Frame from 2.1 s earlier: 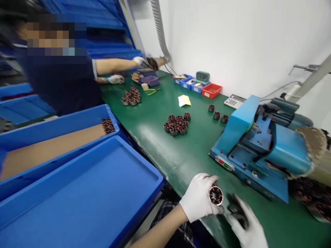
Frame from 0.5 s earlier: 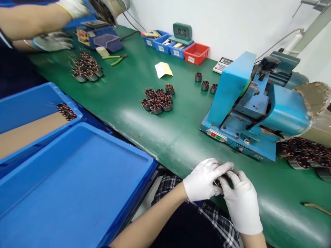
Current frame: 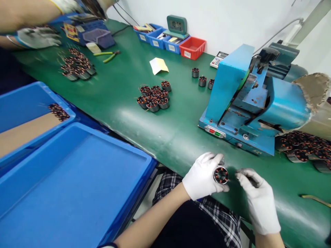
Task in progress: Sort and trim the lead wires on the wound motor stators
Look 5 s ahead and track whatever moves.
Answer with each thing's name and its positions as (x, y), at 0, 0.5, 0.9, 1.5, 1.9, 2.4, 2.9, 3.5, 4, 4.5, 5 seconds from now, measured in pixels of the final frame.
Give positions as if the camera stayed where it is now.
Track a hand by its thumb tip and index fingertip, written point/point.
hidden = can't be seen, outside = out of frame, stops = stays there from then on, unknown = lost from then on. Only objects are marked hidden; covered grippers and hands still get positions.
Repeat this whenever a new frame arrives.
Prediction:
left hand: (227, 191)/(224, 157) (219, 182)/(223, 155) (224, 183)/(221, 153) (227, 190)/(222, 167) (225, 189)/(226, 169) (224, 190)/(225, 166) (225, 192)/(225, 165) (211, 187)/(209, 186) (223, 193)/(229, 163) (219, 187)/(224, 167) (226, 192)/(232, 161)
right hand: (236, 175)/(236, 174) (222, 172)/(218, 168) (232, 179)/(231, 182) (236, 180)/(234, 180) (227, 176)/(225, 180) (240, 178)/(239, 175) (228, 186)/(227, 182) (228, 184)/(225, 188) (231, 176)/(229, 164) (258, 177)/(251, 169) (227, 183)/(221, 167)

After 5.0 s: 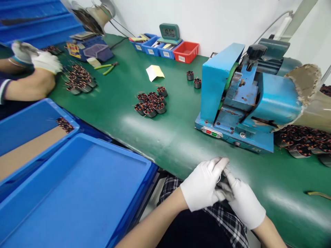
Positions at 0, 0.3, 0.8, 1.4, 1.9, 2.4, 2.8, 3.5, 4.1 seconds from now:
copper-wound motor stator: (219, 179) (220, 179) (222, 177) (222, 179) (223, 178) (214, 175) (221, 177) (225, 191) (220, 182)
left hand: (224, 193)/(229, 160) (220, 183)/(223, 176) (219, 181)/(223, 178) (220, 182)/(224, 179) (222, 179)/(223, 177) (219, 192)/(219, 165) (229, 198)/(232, 188) (225, 203)/(237, 182) (222, 195)/(232, 191)
right hand: (226, 184)/(220, 167) (225, 181)/(223, 187) (230, 179)/(229, 176) (234, 184)/(234, 175) (232, 180)/(232, 172) (229, 177)/(224, 173) (240, 182)/(234, 186) (238, 188)/(234, 189) (233, 177)/(228, 179)

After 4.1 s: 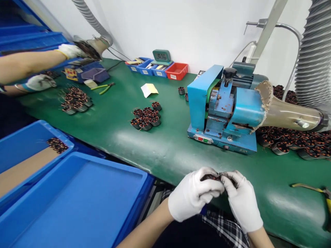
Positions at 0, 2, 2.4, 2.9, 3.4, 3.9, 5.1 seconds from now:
copper-wound motor stator: (211, 182) (212, 176) (212, 178) (212, 178) (206, 174) (270, 160) hidden
copper-wound motor stator: (145, 125) (145, 125) (145, 125) (145, 125) (145, 125) (145, 125) (137, 140)
yellow-handled cutting pliers: (325, 192) hidden (226, 185) (222, 188) (278, 188) (320, 203) hidden
left hand: (213, 192)/(220, 187) (214, 179)/(216, 178) (214, 178)/(214, 179) (213, 178)/(214, 179) (205, 181)/(207, 183) (243, 187)/(250, 188) (148, 136)/(141, 133)

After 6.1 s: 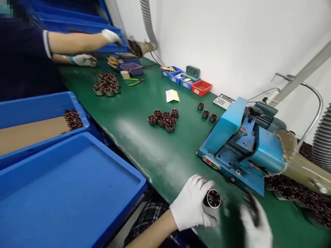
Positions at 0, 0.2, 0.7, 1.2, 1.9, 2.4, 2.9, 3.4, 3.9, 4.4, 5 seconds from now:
copper-wound motor stator: (213, 199) (215, 198) (214, 202) (214, 199) (212, 201) (212, 200) (212, 203) (213, 201) (214, 202) (229, 224) (223, 205)
left hand: (217, 226)/(215, 185) (215, 213)/(221, 182) (216, 220)/(222, 193) (218, 221)/(213, 198) (215, 221)/(217, 186) (215, 214)/(219, 184) (217, 225)/(220, 190) (217, 215)/(219, 185) (205, 214)/(202, 208) outside/(239, 203) (219, 214)/(221, 208)
right hand: (242, 208)/(249, 194) (217, 201)/(216, 191) (240, 190)/(242, 183) (250, 199)/(251, 196) (234, 202)/(234, 205) (217, 205)/(216, 209) (236, 197)/(237, 199) (215, 207)/(213, 208) (221, 210)/(220, 213) unknown

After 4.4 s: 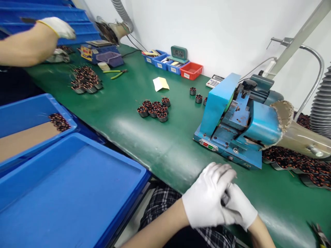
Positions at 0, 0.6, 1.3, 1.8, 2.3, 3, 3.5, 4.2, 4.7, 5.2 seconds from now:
copper-wound motor stator: (225, 196) (220, 183) (219, 184) (219, 185) (221, 188) (225, 200) (221, 202) (209, 186) (217, 190) (216, 189)
yellow-handled cutting pliers: (321, 238) (321, 238) (321, 238) (321, 238) (321, 238) (321, 238) (321, 238) (321, 238) (292, 225) (271, 216)
left hand: (239, 226)/(235, 177) (218, 189)/(220, 184) (218, 188)/(221, 187) (219, 190)/(222, 180) (228, 204)/(227, 182) (224, 214)/(237, 191) (223, 215)/(235, 194) (210, 202)/(213, 181) (219, 195)/(222, 186) (217, 191)/(219, 191)

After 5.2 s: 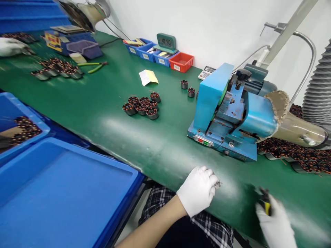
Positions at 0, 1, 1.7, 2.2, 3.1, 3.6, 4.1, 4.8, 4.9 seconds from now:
copper-wound motor stator: (214, 185) (214, 185) (207, 185) (240, 184) hidden hidden hidden hidden hidden
copper-wound motor stator: (152, 114) (152, 114) (152, 114) (152, 114) (152, 114) (151, 110) (205, 170) (211, 179) (211, 178)
yellow-handled cutting pliers: (266, 203) (249, 195) (256, 207) (300, 211) hidden hidden hidden (299, 205) (299, 205)
left hand: (214, 187)/(216, 187) (213, 188)/(216, 187) (213, 189)/(218, 182) (230, 211)/(238, 189) (197, 171)/(200, 168) (158, 113)/(144, 108) (208, 184)/(206, 155) (216, 192)/(214, 160) (215, 193)/(214, 161)
right hand: (247, 202)/(252, 194) (237, 191)/(239, 186) (250, 206)/(247, 190) (295, 208)/(313, 216) unknown

